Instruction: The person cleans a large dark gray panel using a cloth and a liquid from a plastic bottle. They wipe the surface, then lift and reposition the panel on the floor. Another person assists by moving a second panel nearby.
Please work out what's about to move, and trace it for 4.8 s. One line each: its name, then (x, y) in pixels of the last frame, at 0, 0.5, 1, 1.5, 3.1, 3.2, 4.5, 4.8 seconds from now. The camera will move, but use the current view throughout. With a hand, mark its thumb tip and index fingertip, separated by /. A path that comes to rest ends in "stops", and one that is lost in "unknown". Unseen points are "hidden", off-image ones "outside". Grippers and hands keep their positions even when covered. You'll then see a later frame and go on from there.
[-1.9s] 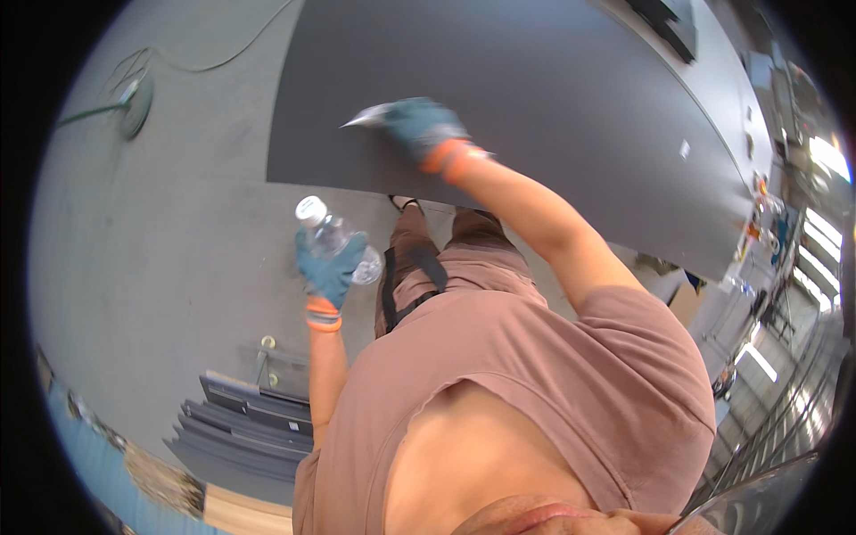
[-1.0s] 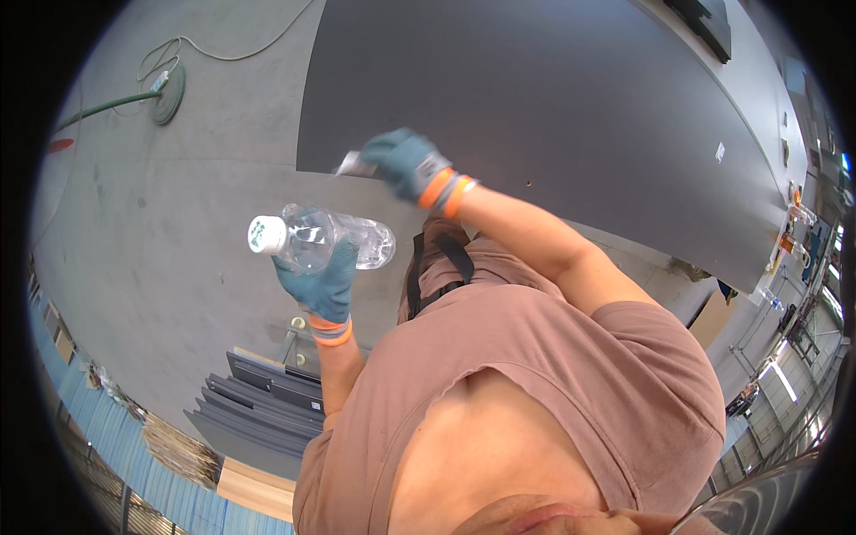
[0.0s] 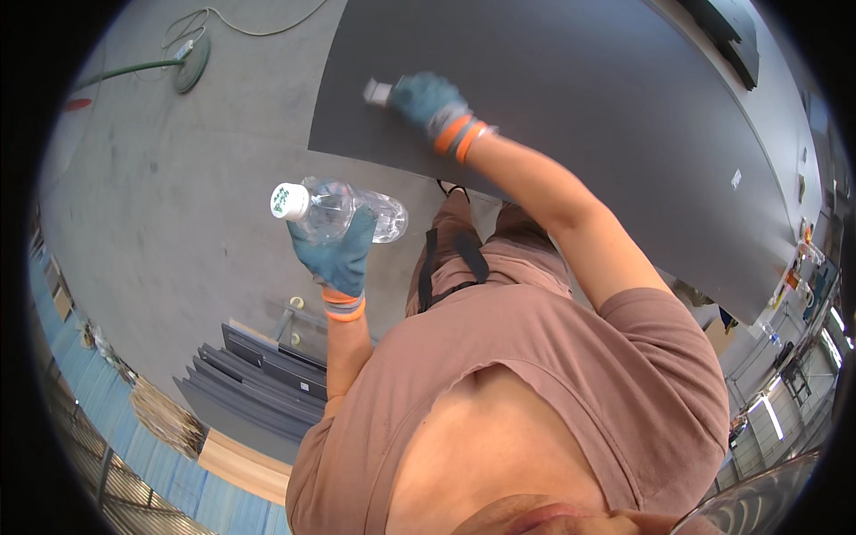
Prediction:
large dark gray panel: (602, 127) (602, 127) (602, 127) (602, 127) (648, 140) (647, 139) (626, 158) (613, 169)
clear plastic bottle with white cap: (341, 211) (387, 175) outside outside outside stops
small grayish wiping cloth: (380, 94) (475, 112) (598, 110) (710, 41) (714, 47) stops
left hand: (368, 211)/(311, 181) (408, 174)/(352, 145) outside outside (590, 200)/(585, 207) (591, 200)/(587, 207) (553, 226)/(561, 225) (570, 255)/(552, 243)
right hand: (406, 113)/(406, 108) (484, 140)/(479, 133) (608, 127)/(607, 111) (701, 54)/(715, 41) (689, 263)/(677, 262) (690, 261)/(677, 260) (662, 290)/(648, 286) (637, 314)/(630, 321)

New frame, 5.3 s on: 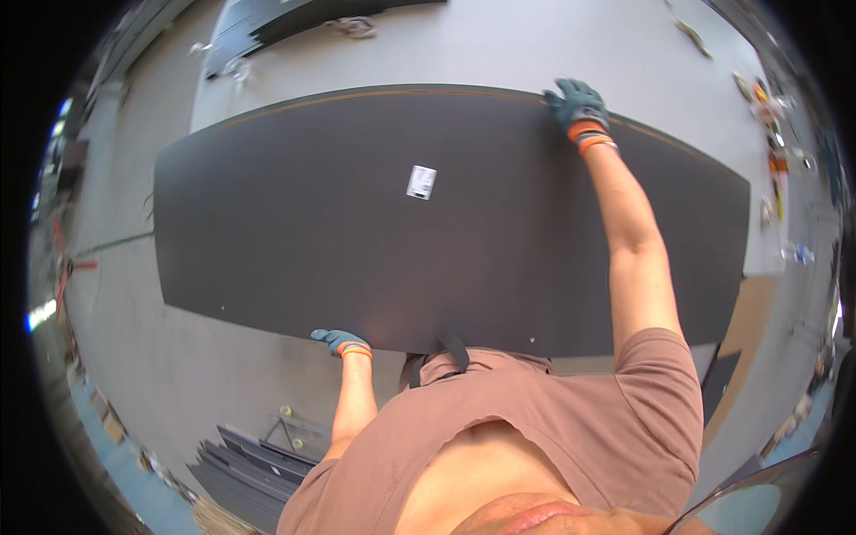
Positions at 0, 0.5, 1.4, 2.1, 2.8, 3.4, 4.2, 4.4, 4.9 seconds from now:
large dark gray panel: (435, 214) (412, 229) (496, 239) (592, 281) (714, 312) (765, 302) (778, 327) (780, 321) (785, 308)
left hand: (352, 339)/(338, 331) (318, 326)/(332, 305) unknown
right hand: (550, 93)/(564, 85) (533, 83)/(556, 100) (615, 123)/(630, 137) (759, 242)/(747, 240) (783, 337)/(766, 339) (779, 368)/(767, 365) (765, 413)/(751, 417) (770, 407)/(756, 413) (785, 396)/(773, 404)

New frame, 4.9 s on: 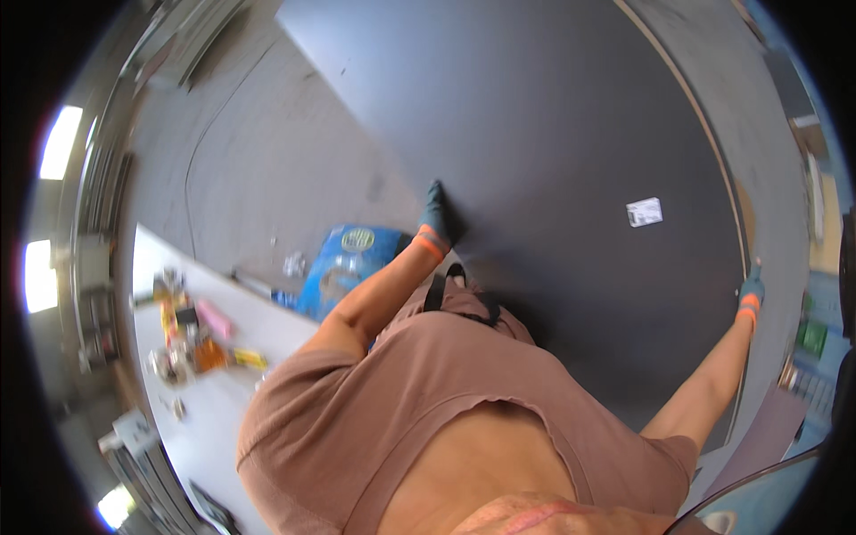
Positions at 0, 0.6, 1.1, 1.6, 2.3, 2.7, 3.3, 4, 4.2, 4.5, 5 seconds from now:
large dark gray panel: (575, 207) (578, 208) (583, 208) (589, 206) (575, 213) (564, 231) (576, 220) (577, 238) (577, 247) (568, 250) (568, 255)
left hand: (433, 188)/(457, 185) (426, 177)/(450, 204) (427, 185)/(454, 206) (426, 168)/(454, 186) (460, 143)/(481, 173) (491, 135)/(495, 164) (560, 111)/(544, 143) (612, 176)/(586, 190) (618, 198)/(594, 209) (623, 216)/(602, 220) (632, 246)/(611, 237)
right hand: (753, 257)/(744, 280) (733, 229)/(735, 240) (730, 219)/(726, 241) (732, 221)/(724, 241) (705, 292)/(692, 308) (654, 356)/(640, 367) (599, 380)/(572, 388) (520, 364)/(492, 362) (506, 347)/(478, 346) (473, 319)/(448, 317) (448, 288)/(427, 276)

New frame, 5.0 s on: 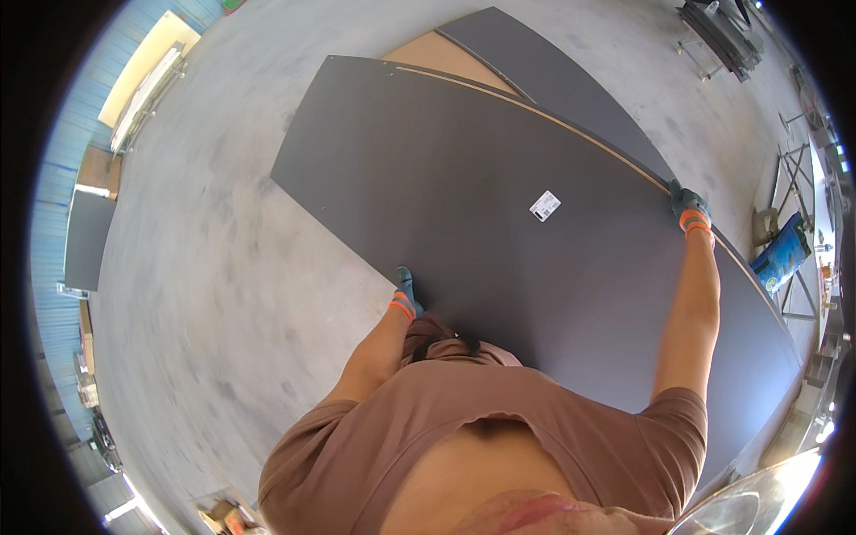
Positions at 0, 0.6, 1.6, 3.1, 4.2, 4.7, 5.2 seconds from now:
large dark gray panel: (522, 234) (517, 241) (507, 242) (499, 236) (499, 238) (510, 248) (511, 239)
left hand: (404, 264)/(428, 276) (395, 242)/(410, 265) (384, 216)/(387, 243) (374, 224)/(396, 232) (387, 219)/(392, 237) (393, 226)/(386, 240) (414, 234)/(400, 248)
right hand: (673, 182)/(681, 199) (666, 225)/(673, 248) (654, 254)/(658, 280) (637, 248)/(640, 271) (519, 436)/(510, 443) (537, 421)/(522, 417) (537, 434)/(533, 417)

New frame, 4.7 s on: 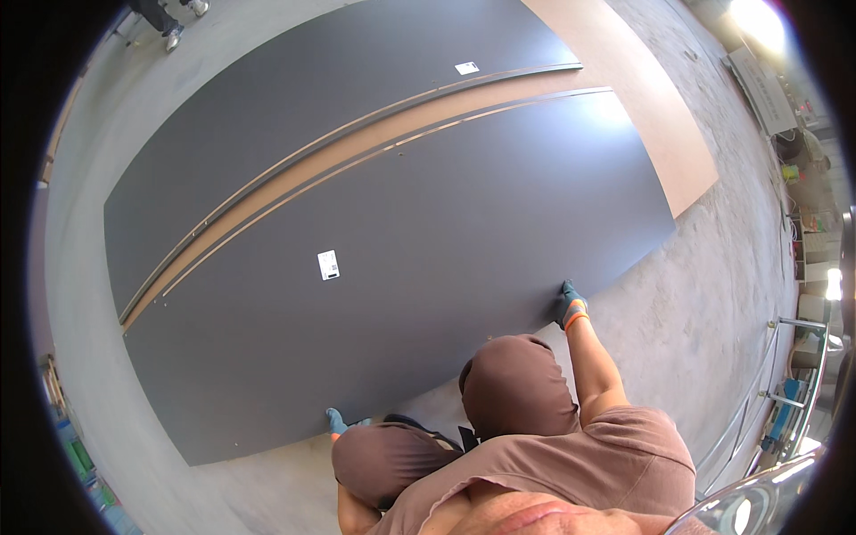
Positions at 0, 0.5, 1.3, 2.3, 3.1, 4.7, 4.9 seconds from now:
large dark gray panel: (368, 288) (359, 281) (363, 280) (355, 277) (328, 307) stops
left hand: (333, 412)/(348, 416) (342, 393)/(358, 405) (339, 397)/(345, 401) (337, 381)/(351, 390) (349, 389)/(364, 399) (357, 389)/(366, 393) (356, 389)/(367, 395)
right hand: (568, 277)/(561, 291) (581, 273)/(562, 276) (566, 272)/(564, 270) (572, 264)/(561, 265) (446, 283)/(443, 245) (444, 289)/(437, 253) (445, 290)/(437, 254)

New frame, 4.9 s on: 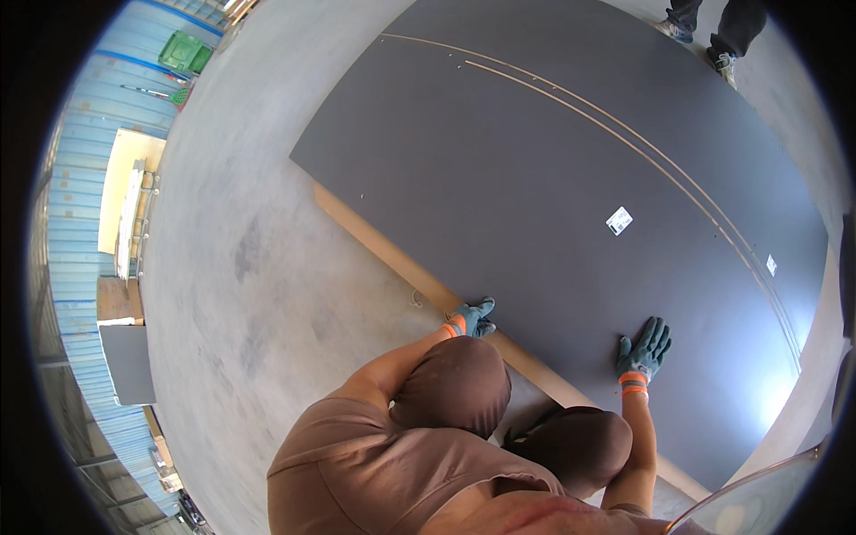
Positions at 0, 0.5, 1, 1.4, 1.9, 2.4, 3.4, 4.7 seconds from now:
large dark gray panel: (568, 241) (580, 247) (658, 270) (538, 205) (454, 148) (509, 163) (485, 149) hidden
left hand: (493, 297)/(489, 309) (490, 295)/(487, 309) (435, 266)/(425, 275) (405, 201)/(389, 179) (408, 205)/(394, 168) (404, 209)/(390, 168) (429, 284)/(446, 279) (203, 183)/(212, 191)
right hand: (629, 341)/(658, 319) (626, 339)/(656, 316) (615, 341)/(644, 316) (619, 328)/(644, 311) (495, 243)/(535, 215) (502, 230)/(525, 213) (478, 240)/(515, 209) unknown

